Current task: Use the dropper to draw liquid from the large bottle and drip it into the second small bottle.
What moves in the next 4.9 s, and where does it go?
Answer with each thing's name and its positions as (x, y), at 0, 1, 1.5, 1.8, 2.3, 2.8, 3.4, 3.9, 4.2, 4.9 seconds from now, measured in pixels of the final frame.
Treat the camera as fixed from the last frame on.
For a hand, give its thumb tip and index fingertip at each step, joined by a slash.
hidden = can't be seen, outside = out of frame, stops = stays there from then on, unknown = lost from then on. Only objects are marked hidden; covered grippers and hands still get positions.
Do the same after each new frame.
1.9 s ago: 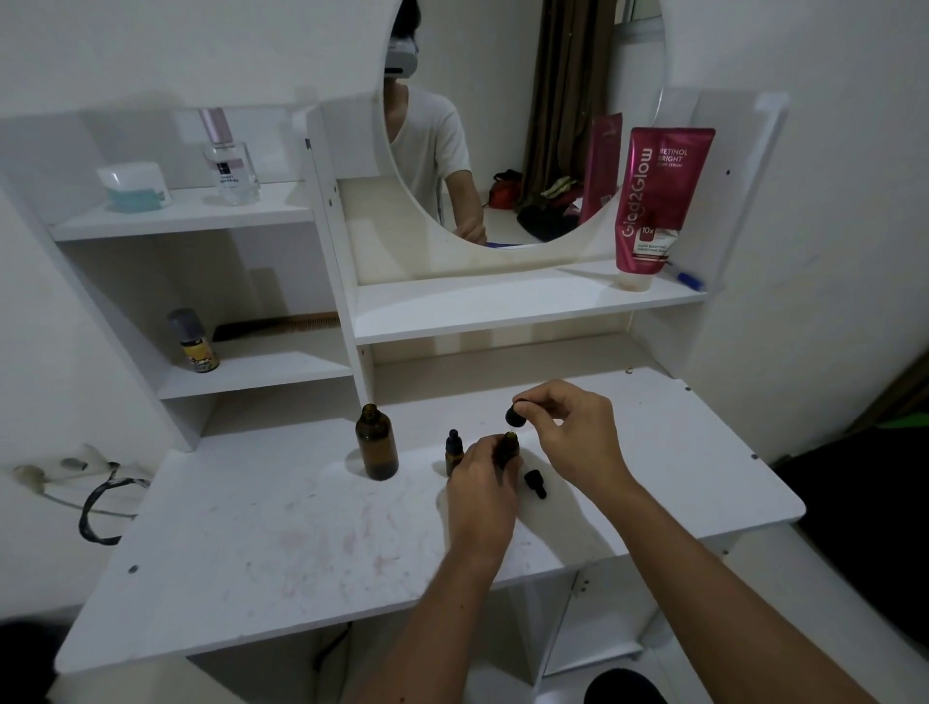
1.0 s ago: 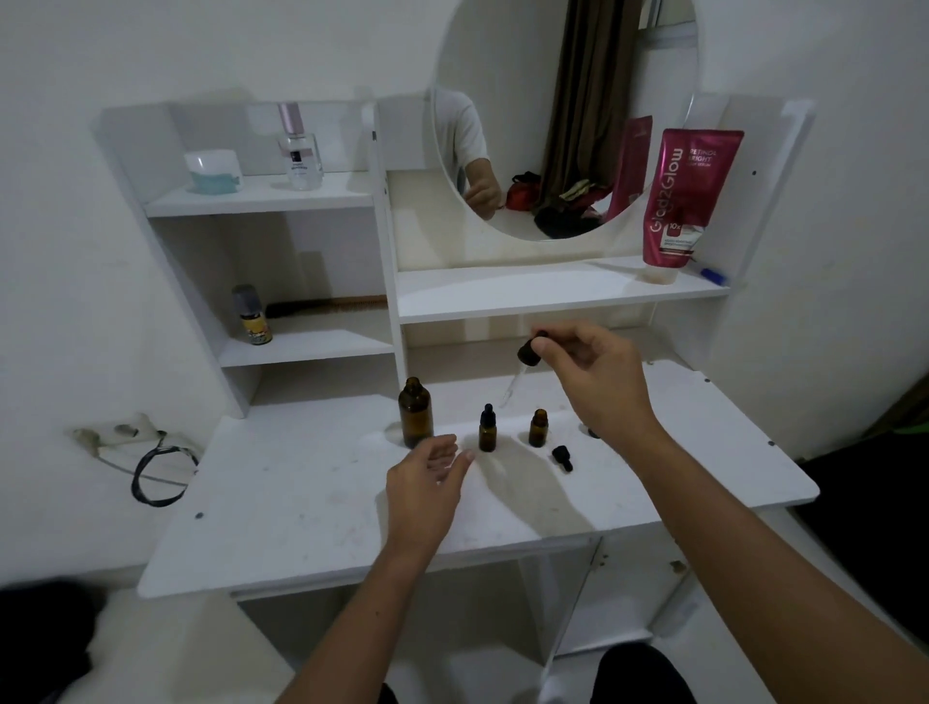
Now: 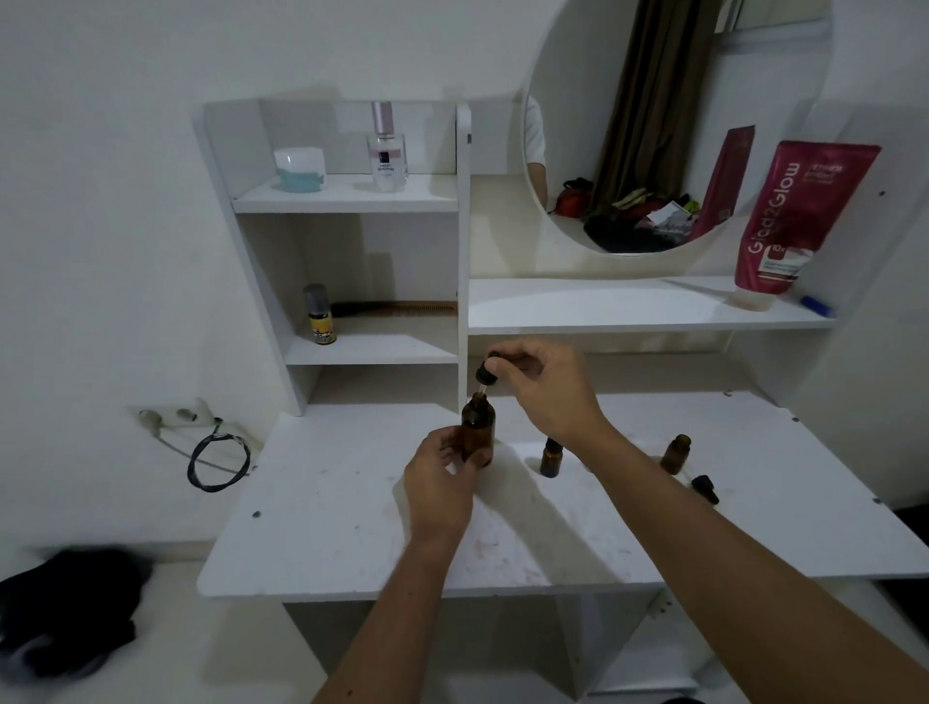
large glass dropper with black cap: (486, 375) (489, 366) (598, 357) (668, 387) (647, 402) (626, 423) (628, 423) (657, 397) (632, 384) (507, 345)
left hand: (486, 452)/(463, 430) (485, 450)/(457, 428) (535, 481)/(499, 459) (617, 500)/(587, 464) (623, 469)/(609, 443) (612, 462)/(608, 444) (613, 460)/(606, 441) (619, 480)/(597, 454) (539, 476)/(522, 455) (484, 455)/(460, 432)
right hand: (495, 364)/(490, 354) (498, 355)/(493, 345) (615, 349)/(610, 331) (686, 379)/(686, 362) (666, 394)/(661, 383) (640, 415)/(634, 416) (640, 412)/(635, 412) (677, 389)/(673, 378) (651, 377)/(646, 363) (524, 336)/(519, 323)

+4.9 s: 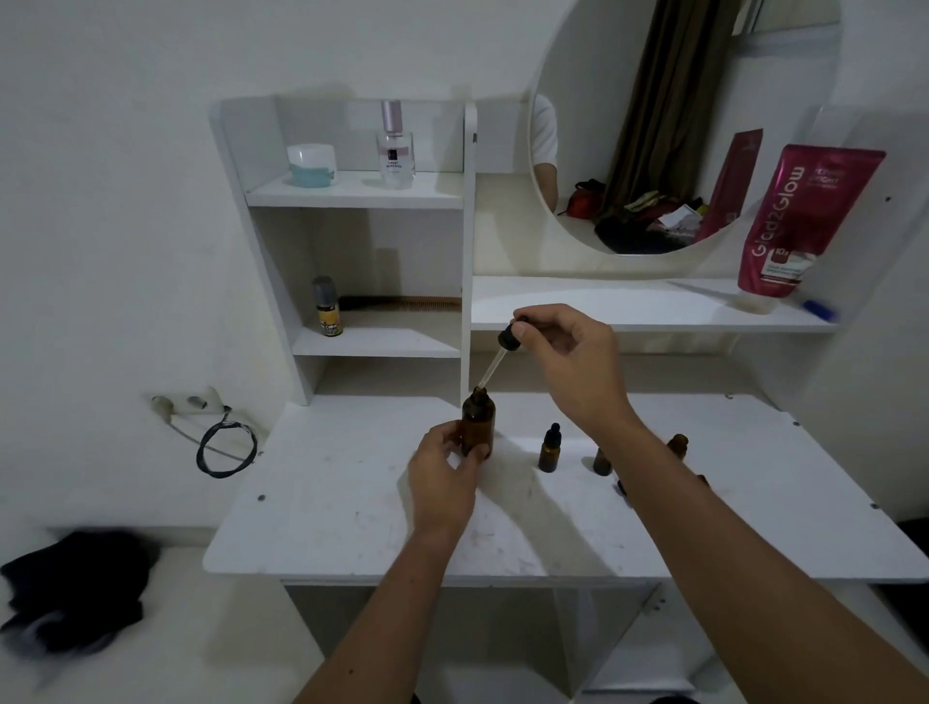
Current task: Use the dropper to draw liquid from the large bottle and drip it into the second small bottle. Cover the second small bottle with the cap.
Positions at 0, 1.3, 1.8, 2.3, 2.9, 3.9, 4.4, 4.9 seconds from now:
large glass dropper with black cap: (508, 340) (480, 388) stops
small black dropper cap: (621, 488) (621, 488) (626, 487) (653, 499) (647, 423) (612, 441) stops
left hand: (483, 448)/(461, 425) (518, 473)/(482, 444) (620, 487)/(595, 452) (615, 464)/(598, 436) (612, 461)/(605, 441) stops
right hand: (524, 331)/(519, 318) (638, 466)/(636, 453) (622, 502)/(640, 495) (665, 516)/(672, 503) (666, 425)/(661, 409) (621, 444)/(614, 425) (617, 443)/(615, 423) (625, 444)/(607, 422)

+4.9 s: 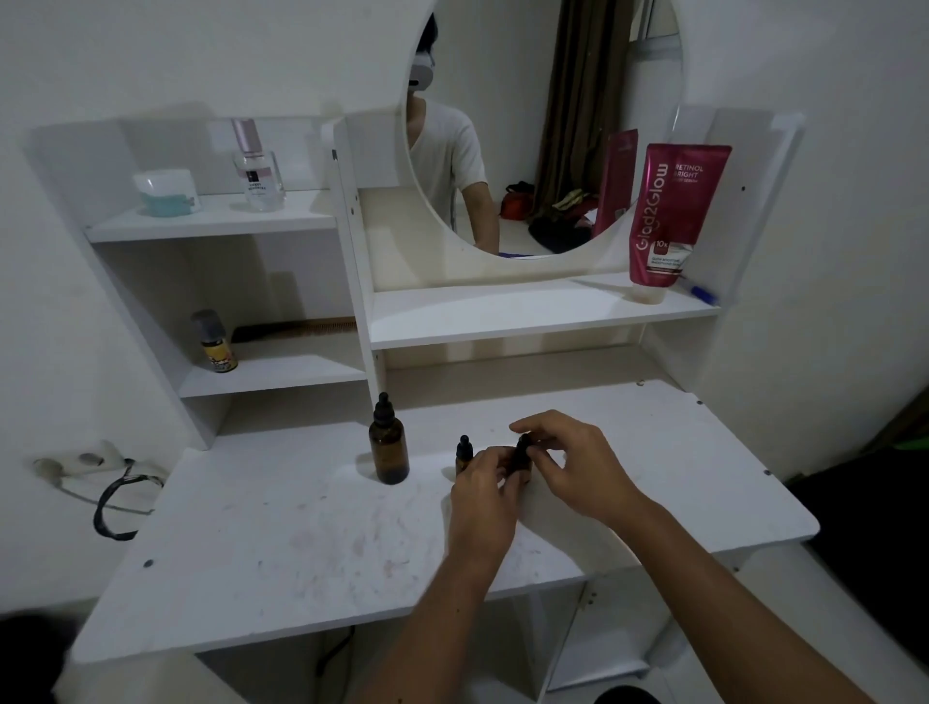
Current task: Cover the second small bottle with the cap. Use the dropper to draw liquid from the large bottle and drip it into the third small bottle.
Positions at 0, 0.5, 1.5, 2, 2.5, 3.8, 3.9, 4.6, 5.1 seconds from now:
large glass dropper with black cap: (383, 409) (383, 409) (383, 409) (383, 409) (385, 415) (457, 342) (507, 343) (637, 381) (613, 396)
left hand: (521, 468)/(519, 450) (522, 469)/(520, 452) (521, 467)/(514, 446) (480, 495)/(466, 474) (409, 470)/(376, 443) (397, 483)/(349, 468) (427, 486)/(385, 470) (594, 461)/(570, 427) (586, 453)/(585, 437)
right hand: (535, 448)/(515, 428) (530, 449)/(520, 431) (525, 451)/(518, 425) (503, 432)/(502, 407) (382, 405)/(385, 385) (470, 330)/(462, 314) (520, 331)/(514, 314) (657, 374)/(650, 360) (628, 388)/(623, 377)

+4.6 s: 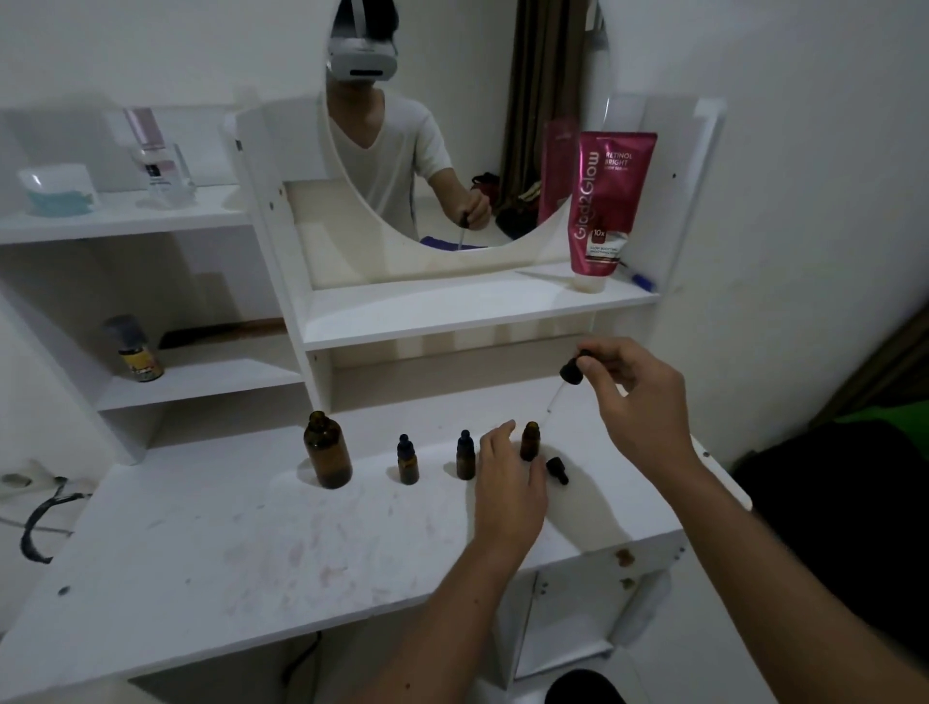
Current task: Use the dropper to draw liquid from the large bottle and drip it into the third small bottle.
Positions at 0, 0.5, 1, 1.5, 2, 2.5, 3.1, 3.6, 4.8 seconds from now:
large glass dropper with black cap: (572, 372) (553, 388) (542, 406) (540, 406) (544, 374) (386, 373) (327, 366) (321, 409) (358, 362)
left hand: (537, 453)/(514, 421) (531, 446)/(530, 429) (529, 446)/(528, 430) (530, 445)/(528, 429) (528, 477)/(508, 450) (345, 489)/(313, 474) (340, 469)/(317, 446) (339, 468)/(316, 446) (354, 501)/(321, 477)
right hand: (588, 364)/(581, 350) (564, 379)/(559, 368) (555, 396)/(548, 395) (554, 394)/(546, 391) (556, 367)/(552, 352) (397, 363)/(390, 349) (335, 355)/(328, 342) (315, 402)/(313, 391) (368, 351)/(361, 336)

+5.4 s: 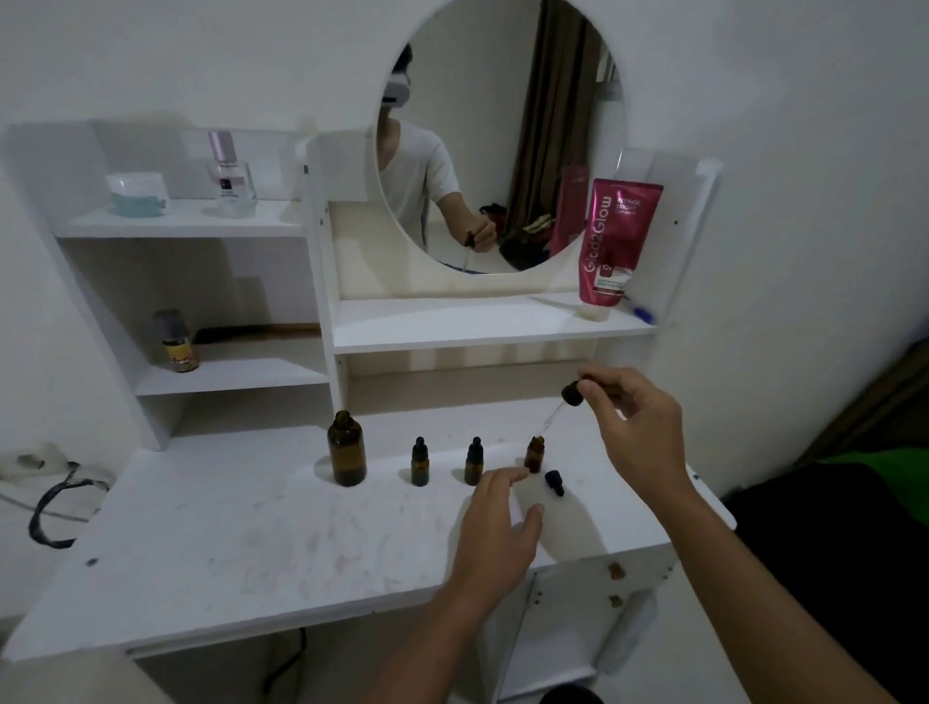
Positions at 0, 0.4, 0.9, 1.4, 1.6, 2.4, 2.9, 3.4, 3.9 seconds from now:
large glass dropper with black cap: (573, 393) (571, 395) (549, 423) (546, 420) (546, 420) (529, 383) (387, 369) (345, 380) (341, 414)
left hand: (541, 502)/(529, 467) (546, 466)/(523, 433) (537, 455)/(538, 442) (535, 454)/(535, 441) (535, 453)/(536, 440) (479, 499)/(476, 473) (346, 474)/(315, 458) (357, 468)/(341, 446) (356, 465)/(340, 445)
right hand: (585, 387)/(582, 372) (582, 390)/(579, 377) (563, 415)/(557, 415) (558, 411)/(551, 409) (560, 411)/(552, 412) (541, 375)/(537, 362) (400, 360)/(396, 348) (354, 368)/(349, 360) (348, 402)/(345, 404)

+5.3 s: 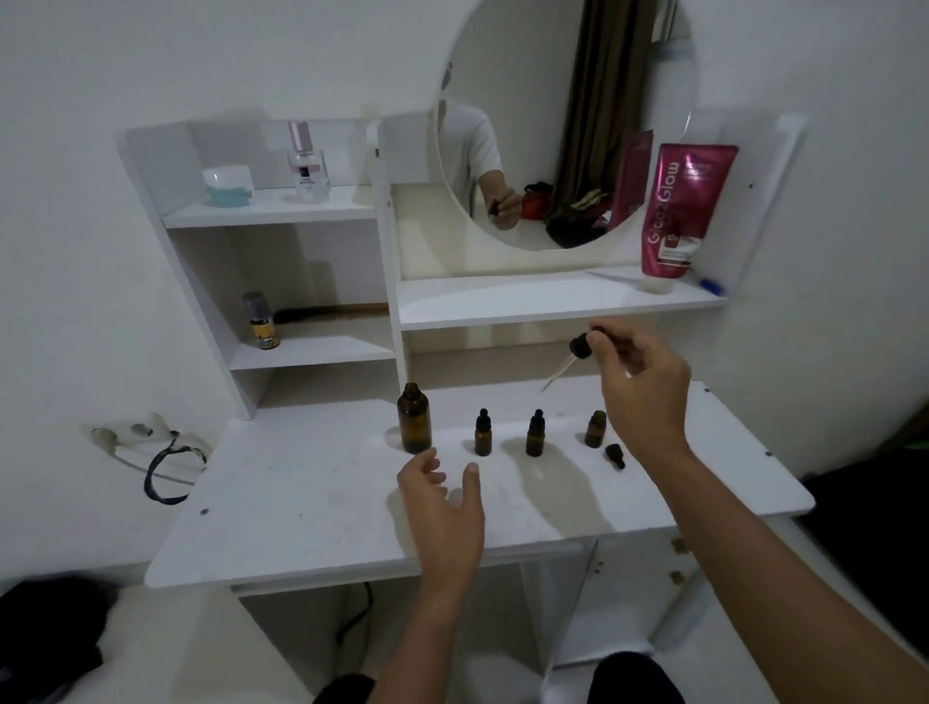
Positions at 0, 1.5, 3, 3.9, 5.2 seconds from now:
large glass dropper with black cap: (581, 347) (627, 365) (600, 391) (534, 351) (411, 386)
left hand: (471, 464)/(434, 448) (593, 422)/(586, 411) (588, 434)/(595, 417) (467, 452)/(450, 434) (420, 438)/(401, 418)
right hand: (596, 338)/(593, 324) (642, 359)/(639, 348) (609, 380)/(602, 383) (544, 341)/(542, 329) (412, 379)/(413, 364)

